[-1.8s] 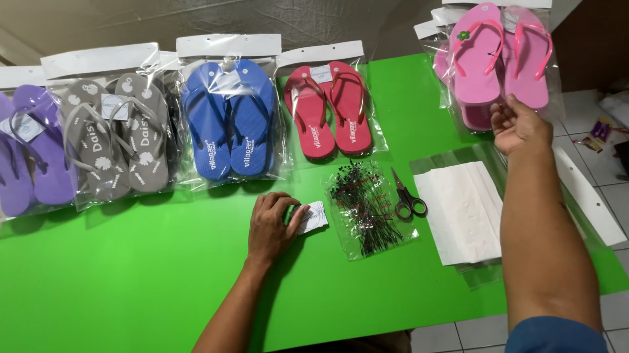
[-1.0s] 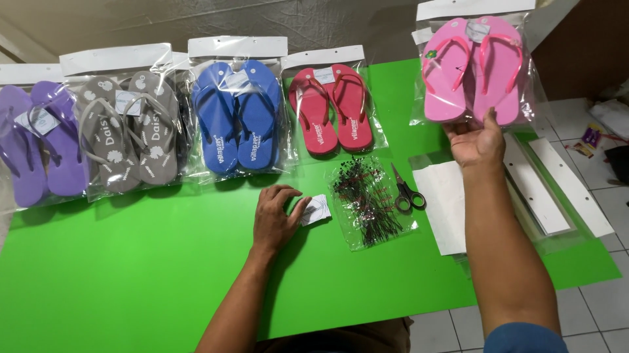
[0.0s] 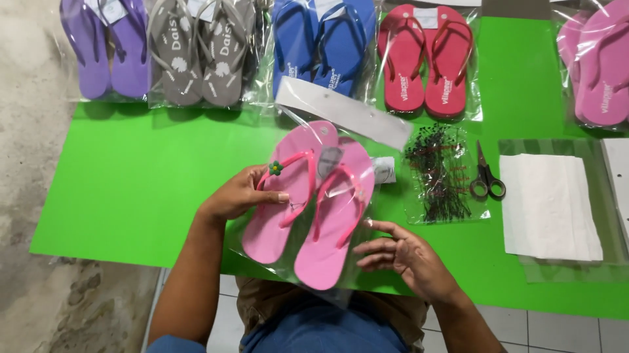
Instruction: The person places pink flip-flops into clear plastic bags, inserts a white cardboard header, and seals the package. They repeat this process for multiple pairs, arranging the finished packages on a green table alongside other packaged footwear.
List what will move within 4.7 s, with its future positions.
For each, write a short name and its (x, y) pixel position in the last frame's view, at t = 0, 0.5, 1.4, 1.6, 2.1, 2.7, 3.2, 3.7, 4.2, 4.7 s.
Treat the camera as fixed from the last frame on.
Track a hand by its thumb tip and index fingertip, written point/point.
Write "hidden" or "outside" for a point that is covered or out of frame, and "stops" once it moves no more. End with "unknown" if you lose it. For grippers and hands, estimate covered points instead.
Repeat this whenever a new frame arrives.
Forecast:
bagged pink flip-flops with flower charms: (314, 194) (314, 190) (300, 193) (311, 191) (325, 195) stops
left hand: (286, 201)/(292, 189) (291, 180)/(296, 140) (324, 210)/(310, 174) (332, 213)/(321, 175) (340, 220)/(333, 174) (339, 220)/(324, 164) (340, 223)/(321, 164) (338, 224)/(316, 161) stops
right hand: (401, 241)/(367, 226) (356, 249)/(353, 256) (385, 208)/(393, 191) (391, 204)/(394, 197) (369, 198)/(379, 171) (370, 186)/(374, 184) (358, 181)/(367, 158) (361, 183)/(365, 174) (364, 225)/(361, 196) (364, 231)/(360, 200)

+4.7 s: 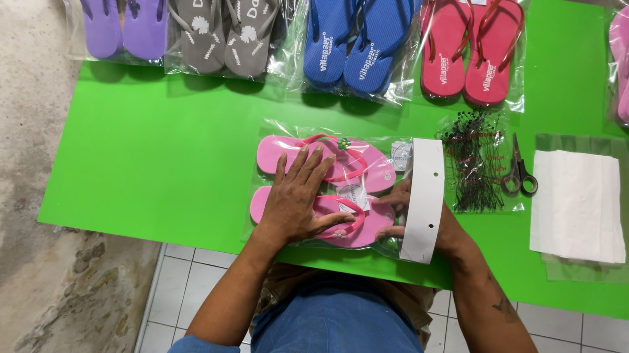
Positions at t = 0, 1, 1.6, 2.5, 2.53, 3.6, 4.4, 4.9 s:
bagged pink flip-flops with flower charms: (337, 192) (339, 195) (339, 193) (337, 196) (338, 196) (337, 205) (338, 206) (354, 211)
left hand: (352, 222)/(334, 158) (352, 224)/(337, 160) (332, 211)/(306, 148) (329, 212)/(307, 153) (329, 212)/(307, 152) (375, 154)/(358, 156) (304, 152)/(312, 145) (318, 136)/(321, 144)
right hand: (381, 232)/(378, 199) (388, 186)/(399, 170) (398, 228)/(398, 175) (387, 215)/(378, 189) (390, 214)/(381, 188) (414, 264)/(412, 269) (413, 140)/(415, 138) (431, 133)/(430, 135)

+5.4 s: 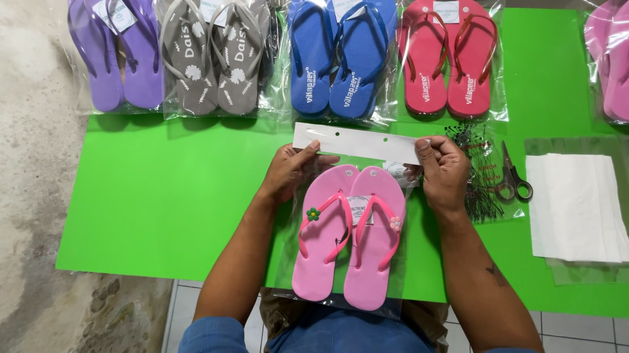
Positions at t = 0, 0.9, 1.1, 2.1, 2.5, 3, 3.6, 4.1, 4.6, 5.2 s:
bagged pink flip-flops with flower charms: (350, 223) (354, 226) (360, 232) (369, 204) (368, 204) (351, 215) (350, 222) (350, 220) (343, 217) (339, 205)
left hand: (318, 143)/(323, 152) (327, 151)/(336, 155) (331, 155)/(342, 158) (303, 202)/(300, 187) (348, 122)/(357, 125) (296, 150)/(308, 153) (301, 149)/(308, 158) (307, 153)/(312, 163) (297, 151)/(302, 166) (285, 147)/(298, 154)
right hand: (420, 140)/(416, 144) (385, 152)/(390, 137) (338, 133)/(341, 135) (370, 100)/(372, 106) (372, 104)/(376, 111) (410, 143)/(413, 139) (386, 155)/(386, 156) (394, 143)/(382, 157) (399, 146)/(376, 154) (380, 251)/(377, 226)

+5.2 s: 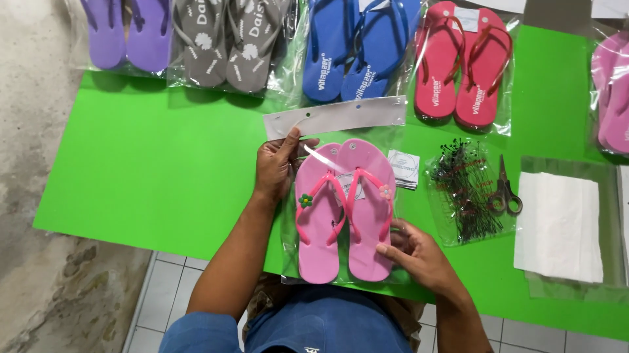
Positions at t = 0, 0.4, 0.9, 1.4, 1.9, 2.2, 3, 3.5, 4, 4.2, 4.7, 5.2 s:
bagged pink flip-flops with flower charms: (344, 198) (350, 176) (355, 174) (362, 177) (481, 133) (534, 70) (494, 45) (489, 34) (491, 28) (487, 39) (478, 53) (478, 53)
left hand: (297, 131)/(309, 141) (311, 95)/(322, 114) (298, 213)/(300, 205) (328, 245)/(326, 228) (400, 194)/(388, 174) (444, 128)/(426, 116) (385, 140)/(382, 127) (389, 136)/(389, 124) (394, 133)/(394, 123) (394, 135)/(395, 127) (380, 148)/(382, 141) (334, 220)/(335, 210)
right hand: (379, 249)/(377, 224) (382, 246)/(383, 219) (386, 240)/(385, 212) (393, 248)/(398, 217) (466, 215)/(477, 188) (511, 147)/(523, 130) (503, 89)/(524, 86) (486, 92)/(500, 75) (500, 81)/(503, 75) (510, 77)/(512, 82) (523, 90)/(526, 101) (530, 175)/(523, 176)

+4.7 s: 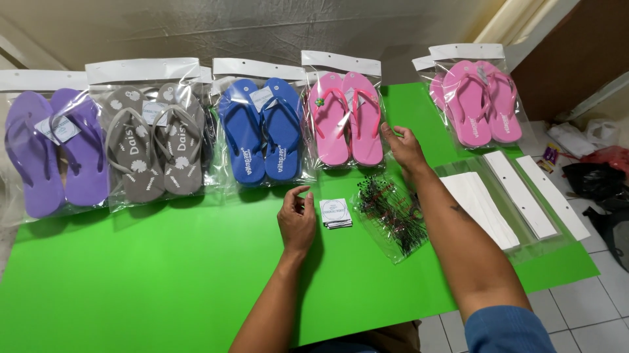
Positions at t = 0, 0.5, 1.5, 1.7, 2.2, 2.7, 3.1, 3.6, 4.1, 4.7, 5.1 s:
bagged pink flip-flops with white logo: (479, 98) (479, 98) (467, 99) (467, 96) (445, 117) (439, 120) (436, 118) (458, 104) (416, 148) (314, 236) (281, 266)
left hand: (307, 195)/(308, 190) (292, 266)/(290, 257) (300, 294)/(293, 281) (301, 294)/(293, 281) (304, 291)/(297, 278) (303, 292)/(297, 278) (304, 290)/(299, 279) (304, 290)/(299, 279) (352, 259)/(340, 240) (254, 262)/(251, 259) (223, 268)/(188, 259)
right hand: (385, 125)/(396, 131) (411, 176)/(410, 178) (462, 135)/(456, 146) (464, 127)/(456, 138) (407, 144)/(401, 151) (454, 135)/(459, 140) (438, 128)/(446, 132) (459, 127)/(472, 116) (426, 193)/(436, 176) (393, 234)/(398, 224) (369, 262)/(370, 252)

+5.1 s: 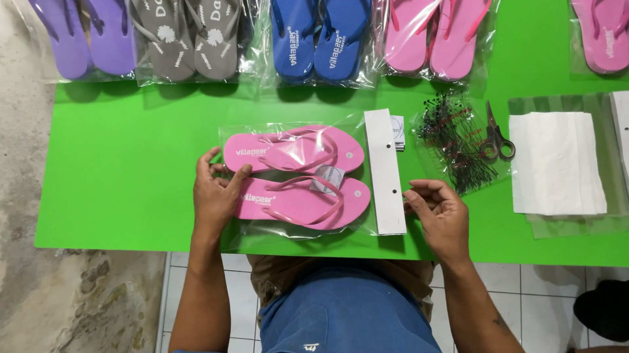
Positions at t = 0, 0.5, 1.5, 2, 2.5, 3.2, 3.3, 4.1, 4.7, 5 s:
left hand: (249, 166)/(215, 150) (270, 181)/(250, 151) (273, 188)/(259, 156) (225, 165)/(232, 142) (238, 158)/(235, 141) (231, 133)/(227, 127) (231, 133)/(227, 127) (242, 147)/(239, 123) (266, 173)/(252, 148) (270, 172)/(256, 148)
right hand: (409, 194)/(413, 183) (406, 184)/(398, 177) (359, 178)/(373, 155) (382, 211)/(365, 155) (375, 212)/(365, 158) (369, 211)/(361, 162) (368, 212)/(361, 161) (367, 209)/(364, 178) stops

